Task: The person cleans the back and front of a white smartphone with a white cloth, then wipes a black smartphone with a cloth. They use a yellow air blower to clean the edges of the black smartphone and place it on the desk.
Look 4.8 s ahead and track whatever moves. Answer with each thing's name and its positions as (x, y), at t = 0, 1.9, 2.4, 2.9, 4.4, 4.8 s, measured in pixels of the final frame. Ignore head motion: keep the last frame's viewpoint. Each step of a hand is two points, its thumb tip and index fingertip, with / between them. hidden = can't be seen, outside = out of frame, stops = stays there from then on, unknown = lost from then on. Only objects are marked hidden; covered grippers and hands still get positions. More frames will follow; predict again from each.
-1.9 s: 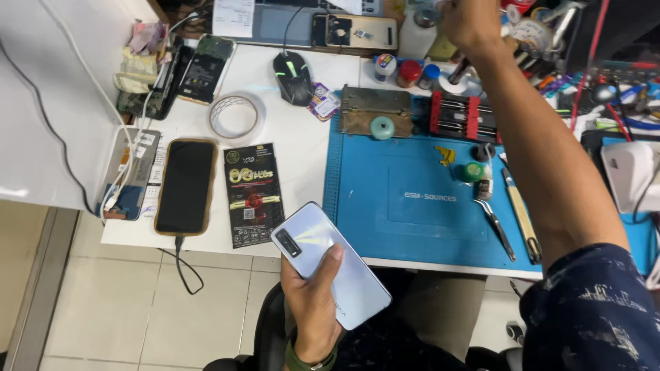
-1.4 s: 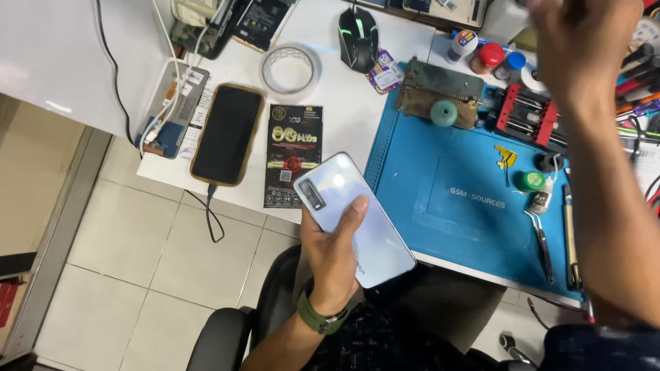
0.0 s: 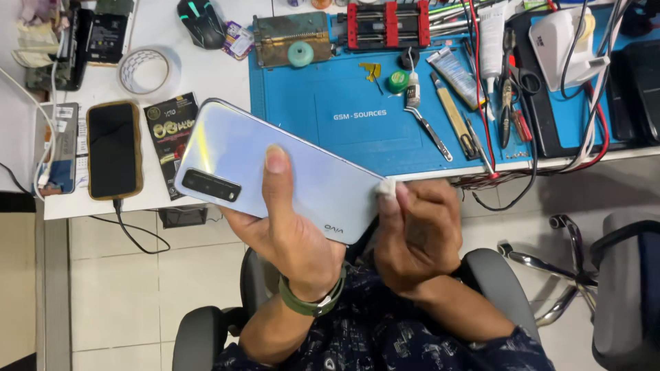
white-blue Vivo smartphone: (280, 172) hidden (210, 149) (223, 163) (247, 113) (287, 119)
small white cloth wad: (387, 189) hidden hidden (298, 145) (307, 189) (291, 196)

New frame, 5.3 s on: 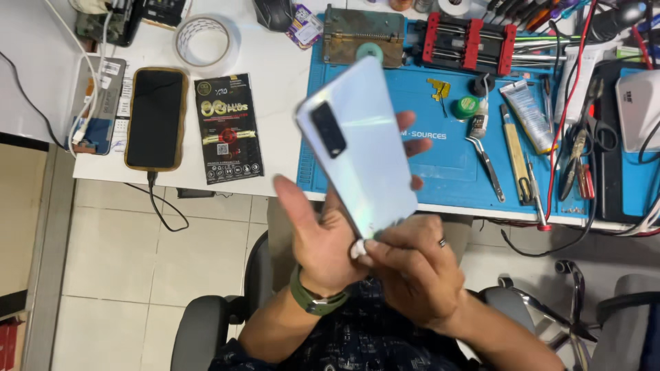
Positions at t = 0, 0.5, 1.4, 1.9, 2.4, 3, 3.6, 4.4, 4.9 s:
white-blue Vivo smartphone: (358, 147) (366, 153) (405, 194) (391, 195) (391, 323) (364, 242) (377, 237) (342, 181) (380, 198)
small white cloth wad: (358, 249) (363, 251) (382, 190) (360, 225) (418, 286) (347, 281) (377, 193) (383, 238) (344, 287)
left hand: (277, 194)/(379, 128) (282, 206)/(396, 125) (329, 244)/(404, 164) (335, 264)/(398, 185) (396, 332)/(394, 280) (311, 236)/(347, 207) (360, 218)/(363, 205) (324, 160)/(304, 141) (358, 186)/(409, 168)
right hand: (366, 251)/(375, 245) (369, 256)/(379, 247) (374, 213)/(396, 210) (360, 225)/(385, 231) (427, 299)/(424, 279) (375, 291)/(359, 276) (387, 209)/(384, 198) (390, 249)/(396, 243) (360, 292)/(354, 279)

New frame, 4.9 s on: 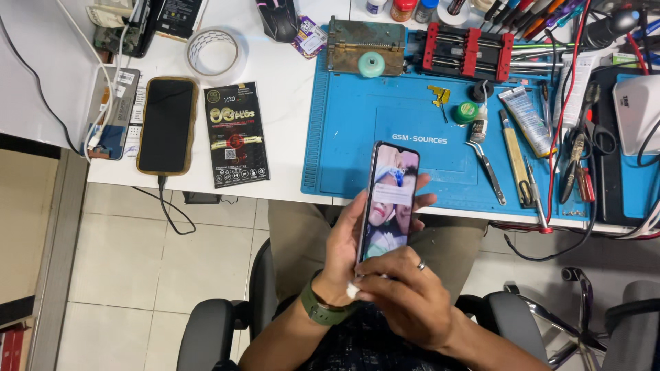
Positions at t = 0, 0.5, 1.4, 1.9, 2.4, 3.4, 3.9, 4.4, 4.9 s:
white-blue Vivo smartphone: (389, 206) (356, 225) (213, 184) (221, 185) (251, 216) (219, 184) (219, 184) (248, 184) (352, 155)
black computer mouse with LED lights: (277, 15) (277, 15) outside (260, 0) (263, 2) (260, 4) (262, 4) (272, 10) (272, 10)
left hand: (367, 194)/(417, 179) (356, 232)/(370, 192) (198, 188)/(203, 159) (206, 188)/(211, 161) (221, 185)/(245, 167) (207, 187)/(207, 157) (206, 187)/(206, 157) (241, 181)/(234, 159) (361, 149)/(339, 126)
right hand: (369, 296)/(362, 283) (370, 254)/(362, 236) (258, 15)/outside (256, 20)/outside (259, 20)/outside outside/(264, 2) outside/(269, 6) outside (368, 207)/(358, 142)

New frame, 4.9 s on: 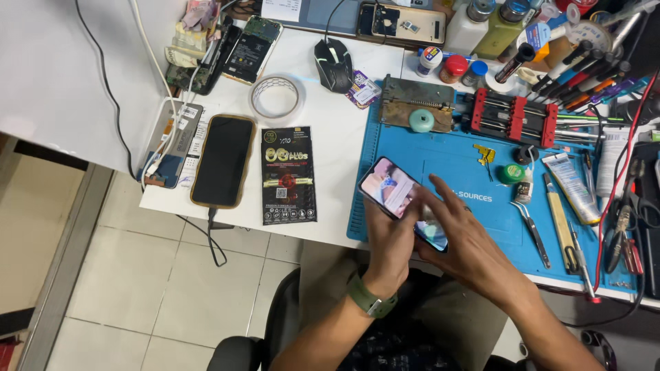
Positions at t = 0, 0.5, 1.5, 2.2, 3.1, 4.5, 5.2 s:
white-blue Vivo smartphone: (405, 204) (443, 204) stops
black smartphone in a tan case: (223, 161) (224, 154) (173, 173) (197, 164) (186, 163) (223, 166) (222, 167)
black charging cable: (216, 245) (216, 245) hidden (266, 209) (246, 258) (154, 234) (154, 234)
left hand: (417, 201)/(393, 175) (245, 167)/(208, 151) (94, 193)/(169, 138) (138, 177)/(182, 129) (131, 159)/(193, 135) (248, 209)/(170, 171) (244, 210)/(166, 177)
right hand: (416, 256)/(413, 193) (451, 246)/(466, 188) (242, 239)/(251, 263) (258, 225)/(269, 258) (257, 225)/(255, 222) (309, 69)/(315, 39) (318, 71)/(316, 46)

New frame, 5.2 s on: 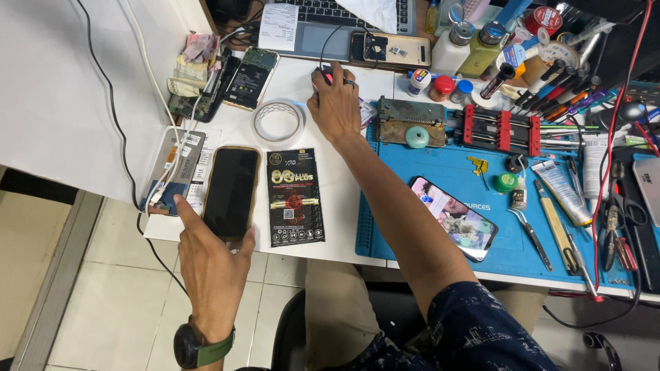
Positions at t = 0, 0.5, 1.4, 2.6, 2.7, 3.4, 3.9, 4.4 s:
black charging cable: (165, 265) (165, 265) (169, 267) (168, 255) (168, 255) (168, 255) (209, 260) (223, 250)
left hand: (253, 235)/(176, 206) (252, 235)/(176, 207) (228, 253)/(213, 249) (248, 245)/(199, 239) (250, 243)/(199, 239) (237, 250)/(187, 238) (222, 267)/(216, 261) (227, 257)/(232, 254)
right hand: (317, 97)/(314, 74) (317, 96)/(316, 79) (314, 99)/(323, 60) (315, 98)/(318, 71) (316, 99)/(317, 71) (316, 101)/(319, 62) (257, 129)/(252, 121) (236, 170)/(229, 149)

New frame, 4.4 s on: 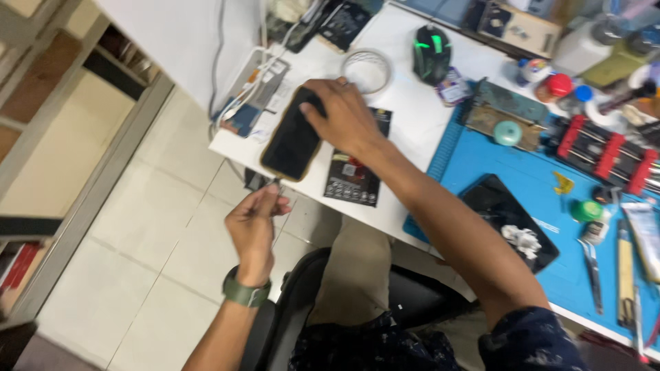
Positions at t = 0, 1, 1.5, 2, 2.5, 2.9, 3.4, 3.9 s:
black charging cable: (272, 189) (253, 192) (252, 190) (257, 190) (269, 197) (276, 201) (291, 199) (291, 199)
left hand: (272, 197)/(276, 195) (260, 197)/(265, 195) (260, 195)/(265, 194) (262, 192)/(268, 195) (266, 189)/(270, 192) (270, 189)/(273, 194) (287, 193)/(259, 188) (312, 193)/(244, 168)
right hand: (302, 115)/(301, 91) (298, 117)/(299, 96) (299, 116)/(299, 98) (298, 116)/(298, 95) (298, 118)/(298, 89) (292, 120)/(295, 90) (313, 94)/(311, 77) (408, 45)/(428, 24)

